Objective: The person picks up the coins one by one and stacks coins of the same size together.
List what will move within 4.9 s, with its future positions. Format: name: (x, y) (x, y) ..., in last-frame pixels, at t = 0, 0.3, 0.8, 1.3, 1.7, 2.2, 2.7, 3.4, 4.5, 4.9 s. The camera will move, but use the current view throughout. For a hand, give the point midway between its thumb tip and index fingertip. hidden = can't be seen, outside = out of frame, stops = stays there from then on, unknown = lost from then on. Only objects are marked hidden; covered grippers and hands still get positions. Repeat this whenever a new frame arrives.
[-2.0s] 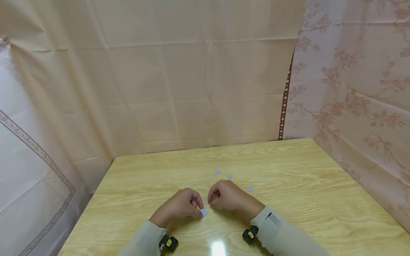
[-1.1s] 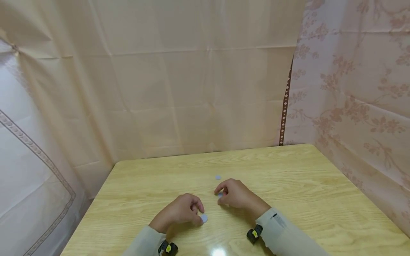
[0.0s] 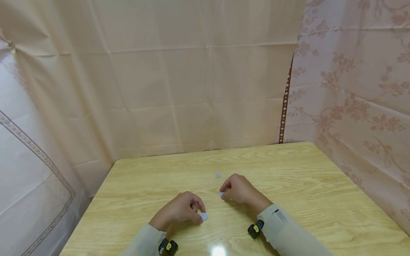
silver coin: (221, 194) (221, 194) (221, 194) (221, 195) (221, 195) (221, 197) (222, 199) (223, 208) (222, 214) (222, 215)
right hand: (221, 195) (222, 196) (221, 195) (221, 196) (221, 197) (221, 199) (221, 200) (223, 210) (222, 217) (222, 217)

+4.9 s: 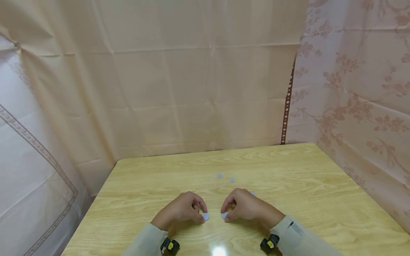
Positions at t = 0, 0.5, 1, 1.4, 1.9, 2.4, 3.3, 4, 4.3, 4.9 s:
left hand: (206, 217) (206, 218) (206, 217) (206, 216) (207, 215) (208, 208) (215, 191) (219, 177) (222, 176) (222, 178)

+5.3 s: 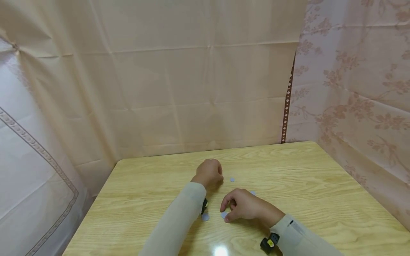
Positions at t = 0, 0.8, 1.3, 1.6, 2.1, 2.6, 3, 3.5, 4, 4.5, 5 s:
silver coin: hidden hidden hidden hidden (216, 182) (212, 180) (212, 186) (213, 193) (216, 196) (219, 202) (220, 205)
left hand: (221, 178) (218, 180) (218, 183) (221, 185) (217, 184) (213, 183) (214, 189) (214, 195) (218, 198) (222, 203) (223, 206)

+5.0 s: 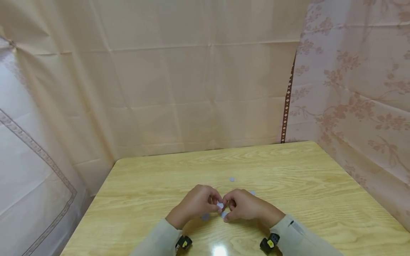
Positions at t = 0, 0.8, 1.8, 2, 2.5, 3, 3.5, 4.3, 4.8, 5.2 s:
left hand: (223, 206) (221, 212) stops
right hand: (223, 215) (225, 215) (226, 214) (226, 213) (226, 213) (227, 213) (226, 213) (226, 213) (227, 212) (227, 207)

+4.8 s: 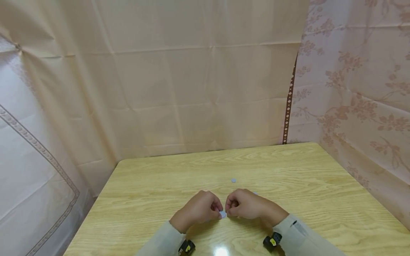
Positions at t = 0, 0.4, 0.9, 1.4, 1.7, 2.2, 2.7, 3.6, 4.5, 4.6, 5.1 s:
right hand: (228, 213) (229, 208) (235, 196) (240, 191) (243, 187) (250, 182) (252, 188) (254, 195) stops

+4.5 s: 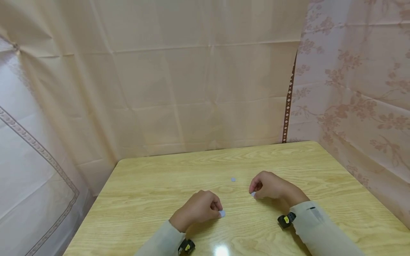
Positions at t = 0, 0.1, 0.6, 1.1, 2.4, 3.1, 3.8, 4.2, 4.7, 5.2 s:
silver coin: (253, 194) (253, 194) (254, 194) (254, 194) (251, 190) (248, 192) (248, 200) (245, 201) stops
right hand: (253, 195) (253, 195) (254, 195) (253, 195) (251, 192) (248, 194) (247, 203) (244, 204) stops

